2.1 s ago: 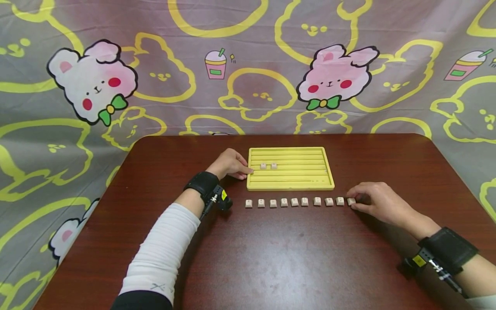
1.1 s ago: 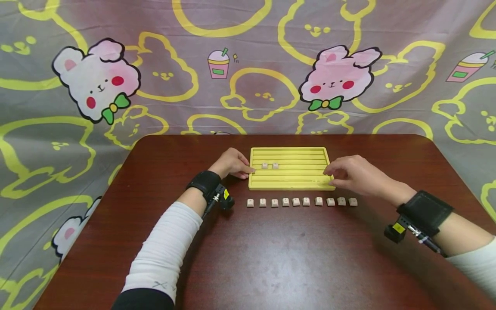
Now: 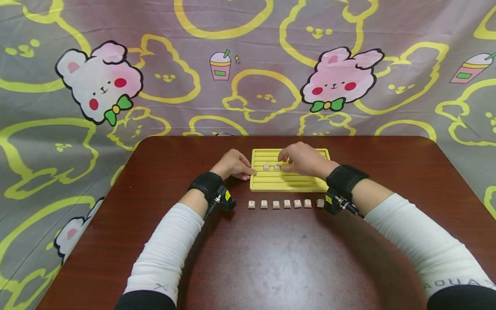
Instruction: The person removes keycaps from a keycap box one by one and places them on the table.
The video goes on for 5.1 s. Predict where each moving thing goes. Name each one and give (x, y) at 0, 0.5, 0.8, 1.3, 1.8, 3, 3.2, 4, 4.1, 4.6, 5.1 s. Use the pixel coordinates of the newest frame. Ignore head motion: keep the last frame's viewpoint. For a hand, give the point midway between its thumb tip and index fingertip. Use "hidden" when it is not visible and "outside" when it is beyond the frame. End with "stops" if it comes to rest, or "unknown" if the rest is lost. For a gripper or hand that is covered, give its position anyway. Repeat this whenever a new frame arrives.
small pale pink keycap: (277, 168) (277, 168) (277, 168) (278, 168) (278, 168) (278, 166) (279, 166) (287, 170) (287, 171) (290, 177) (294, 180)
right hand: (268, 167) (263, 166) (263, 167) (262, 168) (262, 168) (266, 166) (268, 166) (273, 170) (273, 171) (277, 177) (280, 179)

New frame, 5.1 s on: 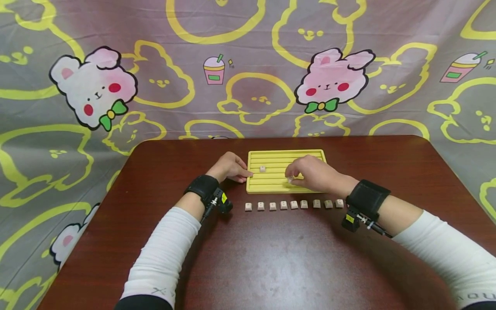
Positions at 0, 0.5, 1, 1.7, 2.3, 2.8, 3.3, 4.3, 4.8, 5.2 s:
small pale pink keycap: (290, 181) (296, 182) (301, 184) (317, 182) (323, 184) (328, 186) (337, 190) (354, 194) (359, 197) (364, 199)
right hand: (275, 180) (283, 183) (288, 184) (301, 184) (308, 186) (313, 187) (320, 190) (338, 194) (343, 196) (347, 198)

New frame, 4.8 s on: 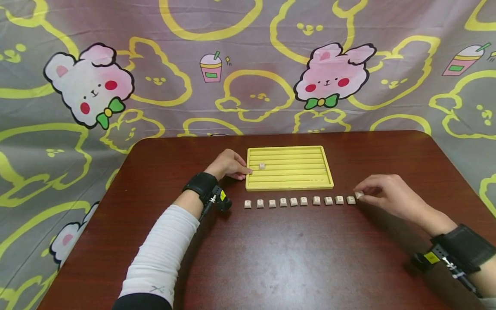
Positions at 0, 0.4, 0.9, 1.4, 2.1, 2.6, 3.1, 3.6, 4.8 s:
right hand: (343, 195) (346, 196) (346, 197) (347, 199) (347, 199) (349, 195) (326, 186) (299, 179) (257, 168)

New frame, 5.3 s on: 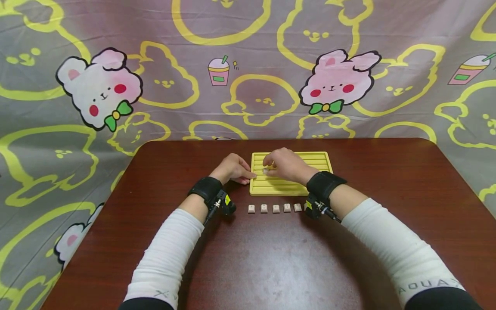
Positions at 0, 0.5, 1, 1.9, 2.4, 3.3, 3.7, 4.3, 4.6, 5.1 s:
small pale pink keycap: (266, 171) (266, 171) (266, 171) (265, 170) (266, 170) (273, 173) (279, 173) (282, 175) (284, 176) (290, 179)
right hand: (253, 169) (252, 171) (252, 170) (252, 171) (253, 170) (260, 172) (266, 174) (269, 175) (271, 177) (277, 178)

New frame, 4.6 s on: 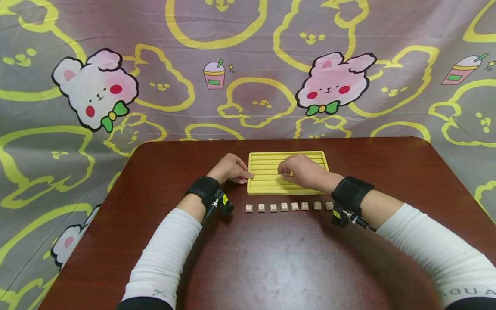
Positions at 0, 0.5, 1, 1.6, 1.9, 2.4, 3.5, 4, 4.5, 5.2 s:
small pale pink keycap: (281, 177) (287, 179) (293, 181) (303, 185) (310, 187) (322, 190) (341, 197) (352, 198) (363, 198) (376, 201)
right hand: (268, 177) (274, 179) (280, 181) (290, 187) (296, 189) (306, 191) (325, 197) (335, 198) (346, 198) (358, 200)

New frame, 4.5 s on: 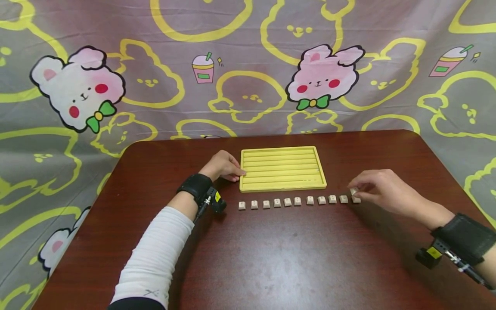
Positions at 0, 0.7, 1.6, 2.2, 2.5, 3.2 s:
small pale pink keycap: (353, 191) (366, 194) (370, 198) (370, 199) (370, 198) hidden
right hand: (337, 192) (349, 193) (352, 198) stops

